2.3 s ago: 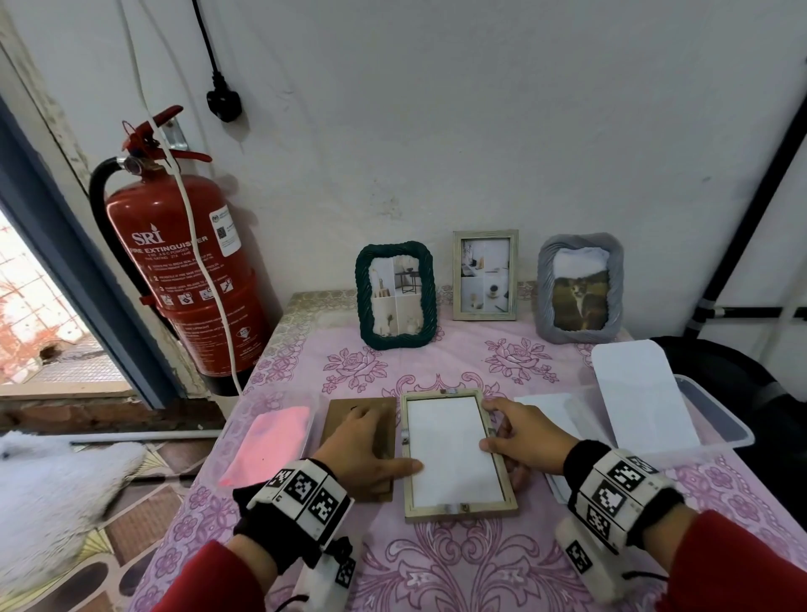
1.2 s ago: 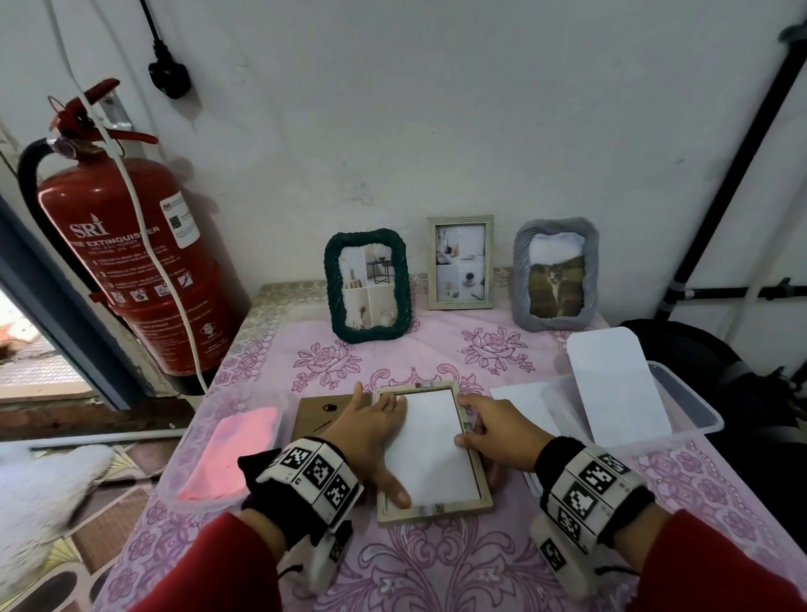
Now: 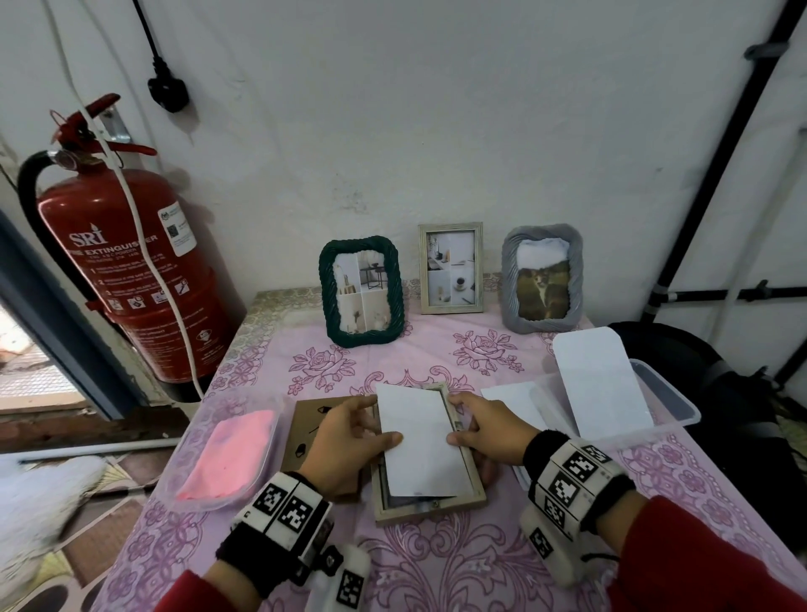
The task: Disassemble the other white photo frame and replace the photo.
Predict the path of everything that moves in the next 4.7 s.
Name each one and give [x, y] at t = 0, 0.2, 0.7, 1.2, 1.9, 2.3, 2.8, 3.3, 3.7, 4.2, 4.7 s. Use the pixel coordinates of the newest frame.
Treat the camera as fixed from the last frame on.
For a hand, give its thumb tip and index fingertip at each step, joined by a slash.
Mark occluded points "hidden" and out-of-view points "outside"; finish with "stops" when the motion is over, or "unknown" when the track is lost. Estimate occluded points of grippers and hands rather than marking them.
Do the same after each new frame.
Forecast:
square-cornered white-backed photo: [421, 440] [421, 441] [464, 409] [519, 424] [551, 446] [533, 431] stops
round-cornered cat photo: [601, 384] [601, 384] [601, 384] [601, 384] [601, 384] [600, 386] [602, 386] [605, 354] [544, 328] [435, 390] [416, 441]
left hand: [398, 442]/[379, 396] [393, 447]/[384, 402] [435, 418]/[426, 379] [500, 433]/[484, 401] [529, 401]/[520, 372] [557, 362]/[550, 343] [557, 360]/[549, 344] [551, 336]/[546, 333] [494, 290]/[492, 283] [397, 367]/[394, 327] [385, 431]/[380, 379]
right hand: [446, 436]/[446, 396] [447, 437]/[448, 400] [533, 398]/[536, 364] [555, 406]/[551, 388] [570, 379]/[563, 372] [615, 363]/[621, 337] [619, 353]/[629, 345] [638, 319]/[631, 312] [583, 286]/[583, 270] [462, 350]/[460, 326] [443, 424]/[430, 372]

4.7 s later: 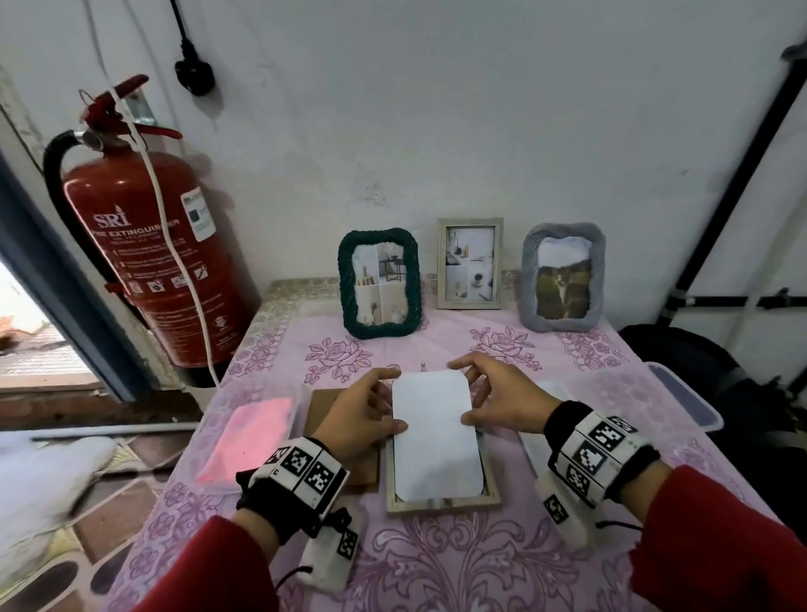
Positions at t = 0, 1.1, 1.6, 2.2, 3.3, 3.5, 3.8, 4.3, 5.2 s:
brown backing board with stand: [340, 435] [345, 440] [348, 448] [366, 431] [448, 444] stops
left hand: [404, 423]/[399, 372] [382, 439]/[346, 392] [386, 458]/[355, 410] [362, 390]/[357, 360] [418, 430]/[400, 399] [422, 435]/[402, 404] [423, 449]/[395, 398] [413, 443]/[385, 426] [406, 443]/[392, 434]
right hand: [462, 419]/[450, 366] [461, 434]/[449, 396] [473, 443]/[456, 407] [477, 445]/[461, 408] [483, 443]/[474, 408] [484, 443]/[473, 408] [484, 443]/[473, 407] [480, 438]/[480, 405] [482, 440]/[485, 424]

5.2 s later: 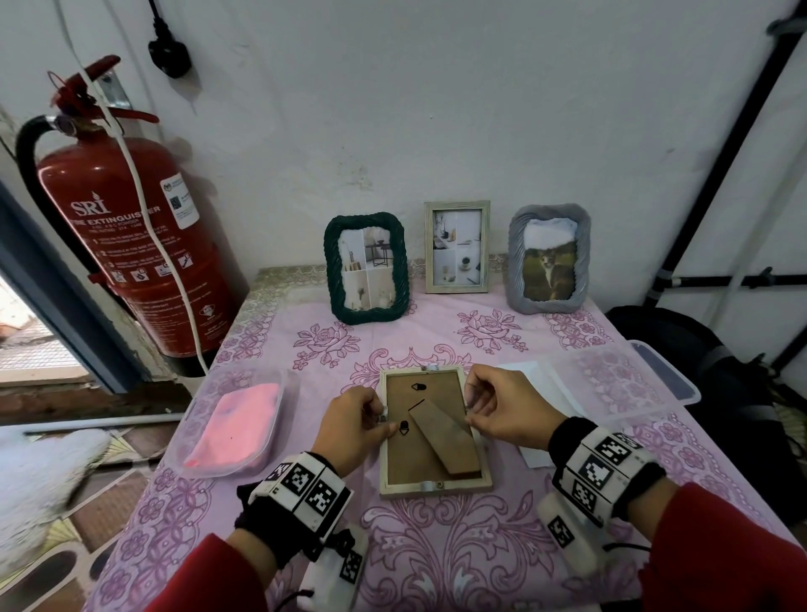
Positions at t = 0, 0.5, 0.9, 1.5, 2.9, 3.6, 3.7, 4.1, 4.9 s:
left hand: [393, 424]/[379, 416] [393, 416]/[380, 406] [389, 414]/[378, 404] [390, 416]/[393, 412] [430, 486]/[424, 474] [437, 474]/[423, 457] [437, 487]/[423, 463] [435, 493]/[426, 468] [432, 489]/[437, 460]
right hand: [468, 419]/[470, 403] [466, 416]/[462, 394] [468, 411]/[461, 385] [477, 419]/[458, 396] [455, 372]/[427, 366] [444, 381]/[434, 368] [443, 381]/[436, 370] [447, 378]/[439, 374] [460, 374]/[437, 375]

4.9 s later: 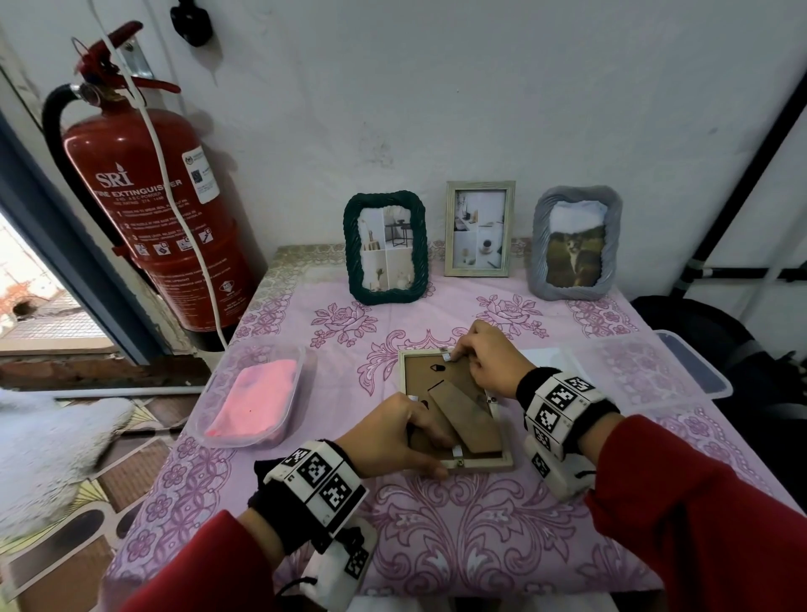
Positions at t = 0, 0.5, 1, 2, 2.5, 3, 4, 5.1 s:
whitish wooden photo frame: [454, 411] [453, 410] [459, 403] [482, 325] [458, 360] [433, 387] [426, 397] [428, 398]
round-cornered cat photo: hidden hidden hidden [477, 319] [457, 357] [433, 386] [426, 395] [428, 395]
pink cloth: [252, 400] [252, 400] [252, 400] [252, 400] [252, 400] [252, 400] [252, 400] [271, 317]
left hand: [447, 471]/[453, 442] [415, 396]/[392, 372] [423, 395]/[411, 382] [470, 360]/[462, 307] [414, 351]/[408, 315] [397, 374]/[388, 341] [272, 373]/[294, 359] [272, 318]/[274, 293]
right hand: [478, 358]/[455, 358] [477, 374]/[451, 369] [440, 383]/[429, 359] [496, 283]/[512, 261] [501, 308]/[495, 296] [470, 377]/[462, 342] [462, 406]/[455, 357] [461, 407]/[456, 357]

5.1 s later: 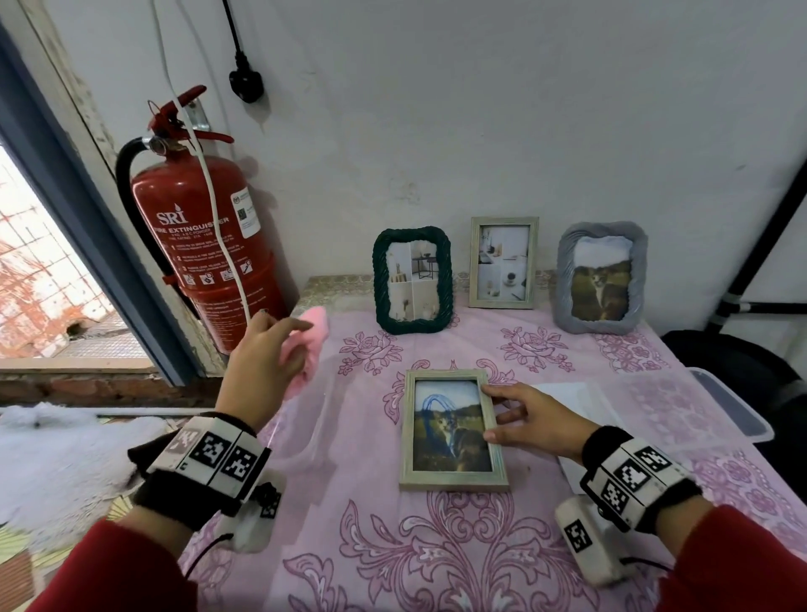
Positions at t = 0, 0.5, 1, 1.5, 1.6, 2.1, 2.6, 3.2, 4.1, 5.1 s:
round-cornered cat photo: [451, 427] [460, 434] [469, 439] [460, 433] [457, 432] stops
pink cloth: [306, 346] [443, 405] [448, 422] [437, 426] [437, 430] [449, 424] [430, 430] [438, 394] stops
left hand: [306, 346]/[309, 323] [447, 408]/[449, 378] [444, 415]/[440, 378] [419, 479]/[410, 378] [420, 481]/[414, 377] stops
right hand: [485, 440]/[480, 389] [484, 439]/[480, 387] [486, 428]/[473, 393] [428, 444]/[423, 405] [428, 437]/[425, 418] [448, 418]/[444, 421] [430, 429]/[417, 426] [437, 393]/[433, 393] stops

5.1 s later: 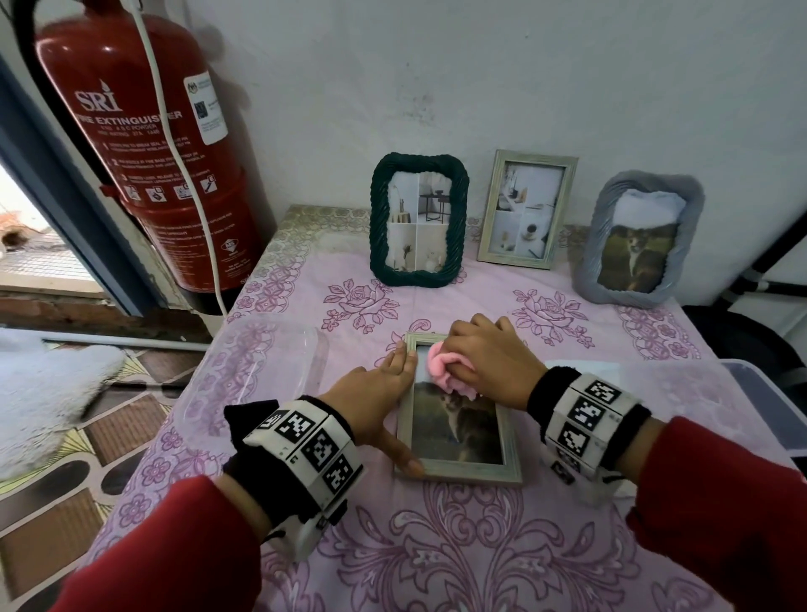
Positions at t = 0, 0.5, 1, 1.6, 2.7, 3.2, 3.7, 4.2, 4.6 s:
round-cornered cat photo: [456, 409] [455, 411] [454, 407] [456, 410] [455, 398] [459, 409] [458, 407] [455, 388] [463, 374]
pink cloth: [449, 370] [444, 369] [464, 441] [450, 377] [443, 438] [461, 380] [440, 416] [460, 431] [469, 426]
left hand: [417, 468]/[421, 342] [414, 468]/[422, 342] [414, 466]/[420, 340] [415, 467]/[422, 342] [411, 464]/[421, 341] [413, 467]/[422, 342] [416, 468]/[424, 340] [414, 464]/[422, 342] [444, 454]/[424, 408]
right hand: [441, 363]/[436, 363] [442, 364]/[437, 357] [459, 449]/[458, 431] [433, 389]/[440, 378] [443, 442]/[434, 433] [450, 375]/[448, 371] [431, 421]/[426, 414] [476, 433]/[467, 395] [485, 410]/[475, 396]

